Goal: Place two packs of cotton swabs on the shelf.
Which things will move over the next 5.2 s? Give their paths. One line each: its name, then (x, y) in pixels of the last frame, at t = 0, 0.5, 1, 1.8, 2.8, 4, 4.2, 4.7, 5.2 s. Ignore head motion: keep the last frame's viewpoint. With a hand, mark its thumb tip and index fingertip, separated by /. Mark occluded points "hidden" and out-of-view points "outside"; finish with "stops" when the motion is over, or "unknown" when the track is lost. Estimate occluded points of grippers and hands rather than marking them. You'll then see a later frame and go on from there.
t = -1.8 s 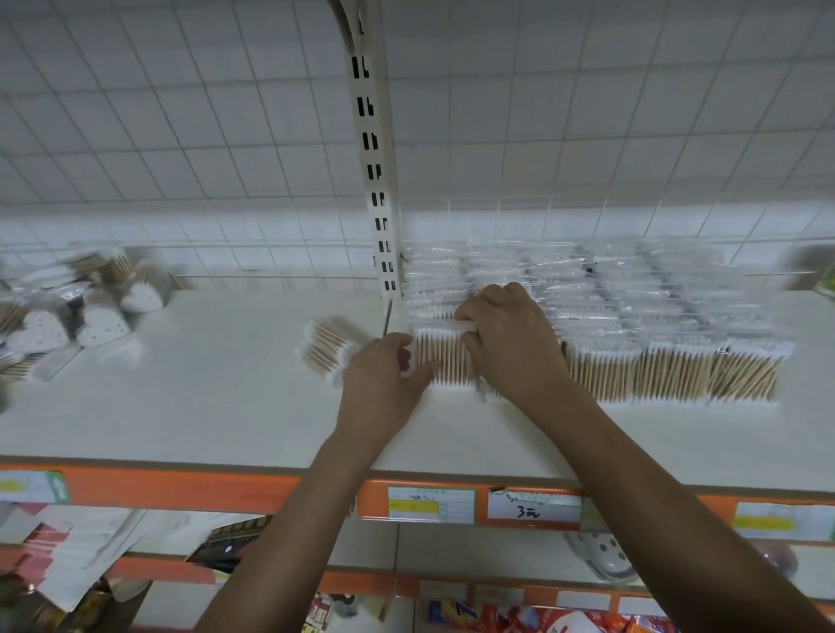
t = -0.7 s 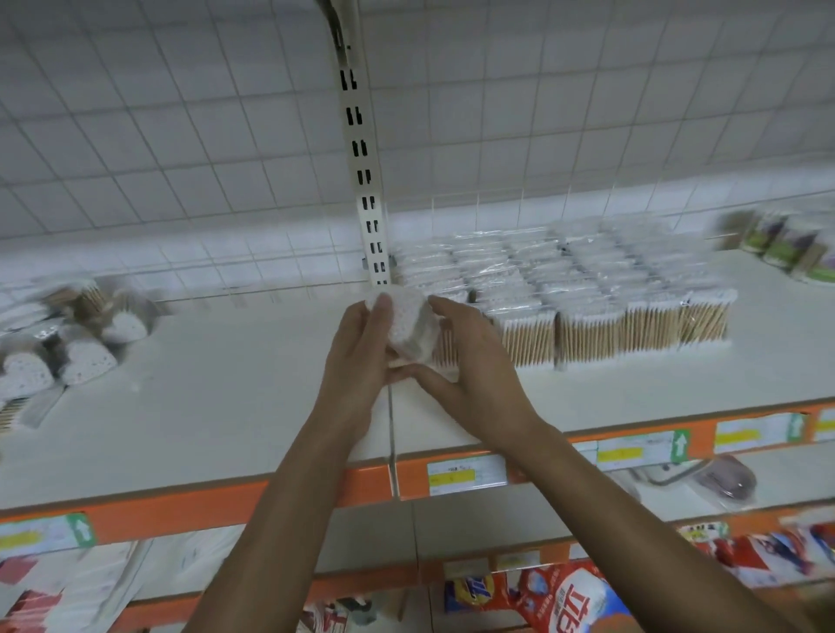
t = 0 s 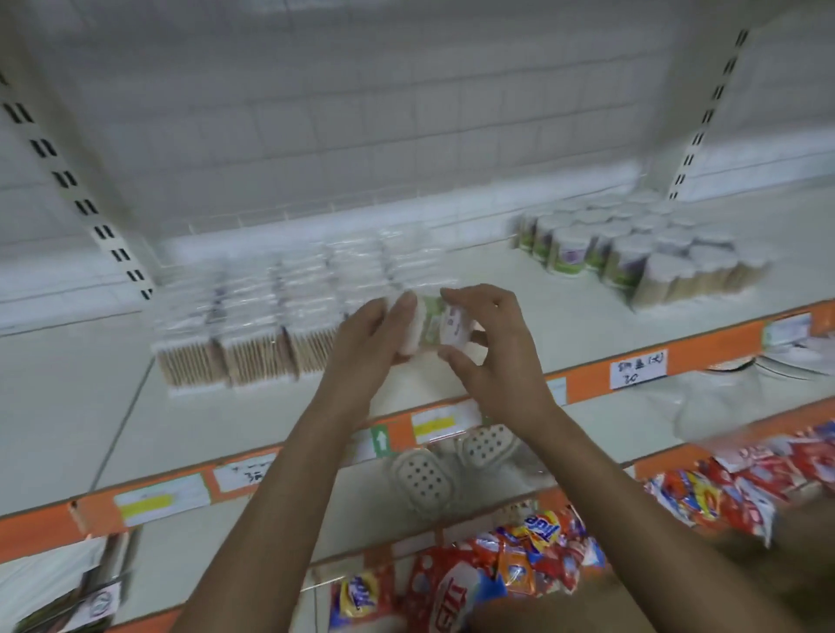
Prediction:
heart-shaped tub of cotton swabs: (433, 324) (554, 276) (589, 266) (606, 251) (619, 251) hidden hidden hidden hidden
left hand: (419, 288)/(419, 322) (551, 307)/(538, 277) (599, 292)/(568, 274) (605, 279)/(570, 266) (493, 300)/(479, 281) outside outside outside outside
right hand: (444, 346)/(445, 291) (576, 279)/(565, 251) (608, 280)/(595, 266) (615, 249)/(595, 244) (515, 304)/(496, 286) outside outside outside outside

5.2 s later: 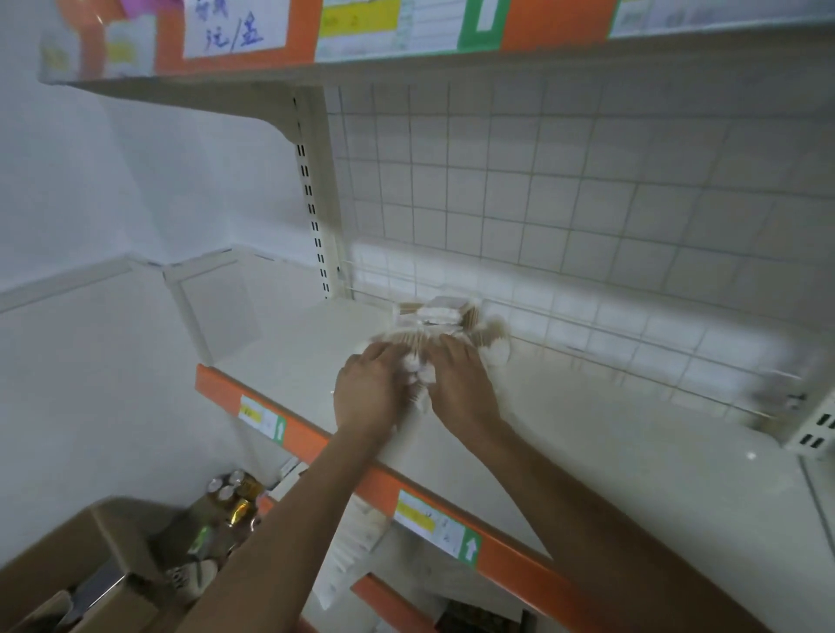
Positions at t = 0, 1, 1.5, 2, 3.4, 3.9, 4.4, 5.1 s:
flat bag of cotton swabs: (398, 347) (720, 448) outside outside outside outside stops
heart-shaped tub of cotton swabs: (425, 369) (749, 534) (772, 538) (795, 542) (795, 542) (798, 534) outside outside
left hand: (402, 384)/(404, 351) (720, 483)/(700, 442) outside outside outside outside/(805, 506) outside outside
right hand: (436, 391)/(430, 349) (735, 557)/(754, 508) outside outside outside outside outside outside

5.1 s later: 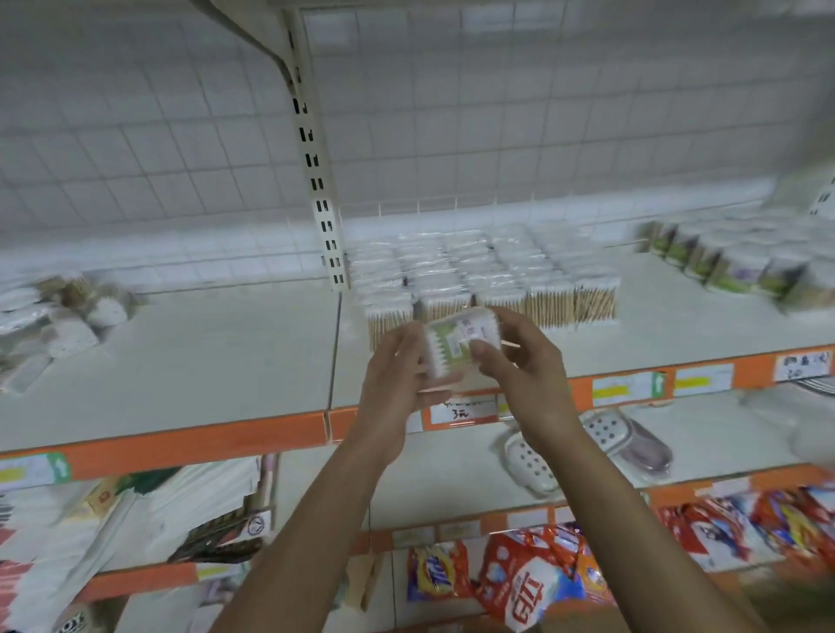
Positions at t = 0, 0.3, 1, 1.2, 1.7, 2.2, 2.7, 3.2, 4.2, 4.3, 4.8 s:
heart-shaped tub of cotton swabs: (462, 343) (572, 323) (792, 282) (816, 283) (827, 278) (829, 271) (825, 270) (830, 269) (829, 277) hidden hidden
left hand: (422, 324)/(437, 327) (554, 351)/(537, 331) (758, 310)/(740, 282) (749, 304)/(738, 288) (785, 316)/(769, 288) (782, 306)/(760, 287) (768, 306)/(755, 290) (771, 309)/(754, 286) (558, 329)/(554, 306) (501, 345)/(491, 321) (257, 379)/(234, 365)
right hand: (473, 343)/(478, 311) (570, 323)/(574, 300) (757, 293)/(772, 267) (788, 295)/(796, 270) (795, 297)/(800, 276) (792, 300)/(808, 272) (791, 303)/(806, 271) (791, 305)/(805, 273) (579, 331)/(556, 313) (517, 343)/(501, 323) (276, 382)/(266, 354)

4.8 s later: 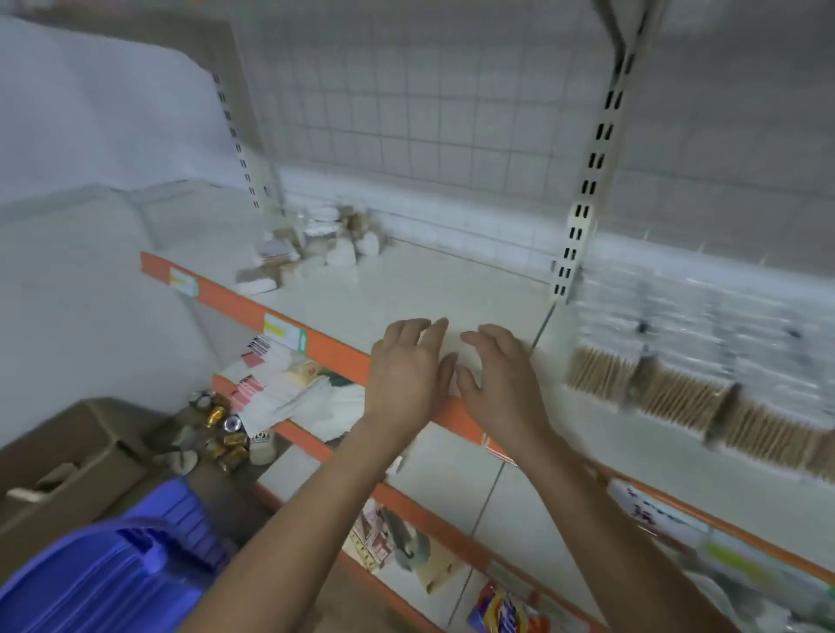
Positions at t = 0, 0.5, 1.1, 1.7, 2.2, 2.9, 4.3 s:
flat bag of cotton swabs: (277, 251) (277, 251) (279, 249) (338, 238) (451, 272) (590, 323) (663, 401)
heart-shaped tub of cotton swabs: (341, 251) (341, 251) (339, 246) (382, 270) (478, 326) (491, 344) (491, 344)
left hand: (449, 354)/(436, 331) (331, 288)/(311, 257) (272, 248)/(255, 251) (331, 250)/(318, 218) (448, 270)/(444, 250) (599, 309)/(595, 300) (612, 347)/(606, 345)
right hand: (462, 365)/(465, 335) (344, 291)/(348, 263) (320, 256)/(331, 240) (368, 278)/(379, 242) (474, 347)/(493, 304) (552, 361)/(599, 318) (672, 391)/(690, 388)

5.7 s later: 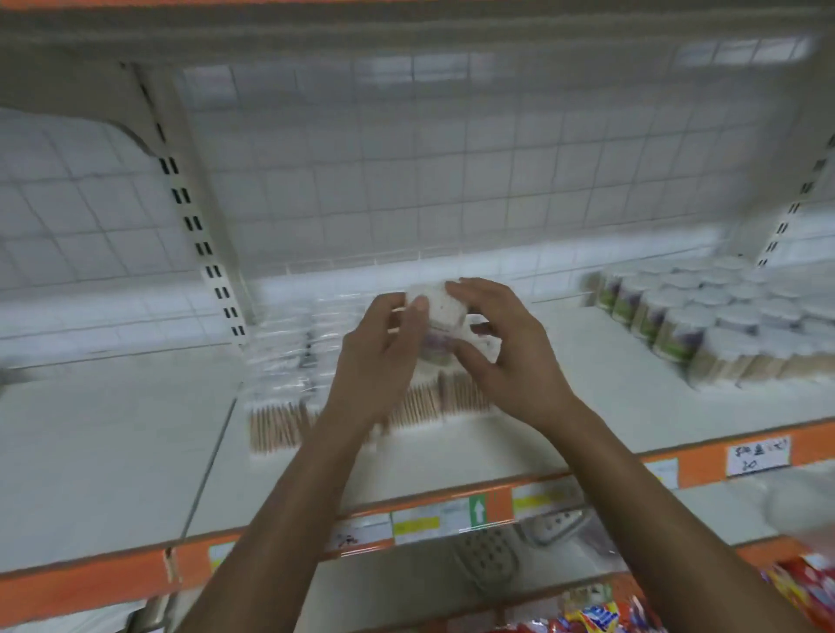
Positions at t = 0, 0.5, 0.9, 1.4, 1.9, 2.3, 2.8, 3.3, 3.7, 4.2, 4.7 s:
heart-shaped tub of cotton swabs: (437, 321) (590, 280) (585, 279) (588, 291) (587, 290) (588, 288) (590, 295) stops
left hand: (422, 295)/(428, 303) (597, 291)/(573, 262) (603, 288)/(576, 284) (601, 303)/(570, 295) (602, 300)/(568, 291) (607, 301)/(568, 292) (573, 270)/(556, 245) (375, 277)/(350, 264) (116, 353)/(83, 344) outside outside
right hand: (455, 339)/(449, 284) (597, 298)/(604, 263) (601, 280)/(594, 257) (629, 279)/(595, 274) (627, 284)/(596, 275) (638, 279)/(602, 265) (585, 251)/(564, 244) (387, 290)/(369, 280) (138, 366)/(125, 339) outside outside

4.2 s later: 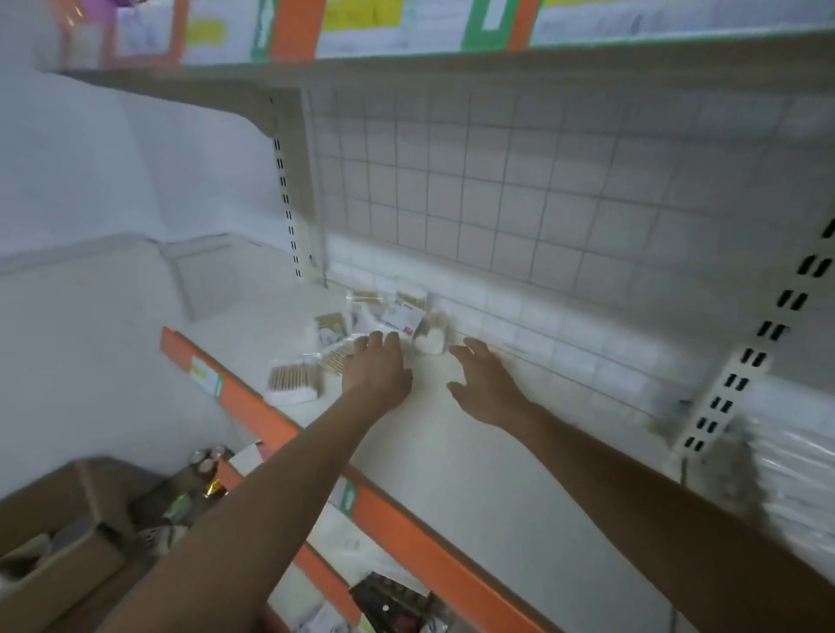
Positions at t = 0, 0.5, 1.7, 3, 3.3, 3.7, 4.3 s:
flat bag of cotton swabs: (403, 317) (401, 317) (620, 375) outside hidden outside hidden
heart-shaped tub of cotton swabs: (432, 335) (433, 330) (679, 415) hidden hidden hidden hidden
left hand: (408, 364)/(391, 333) (396, 346)/(402, 317) (598, 381)/(588, 366) unknown
right hand: (447, 381)/(450, 344) (426, 362)/(429, 322) (690, 434)/(694, 367) unknown

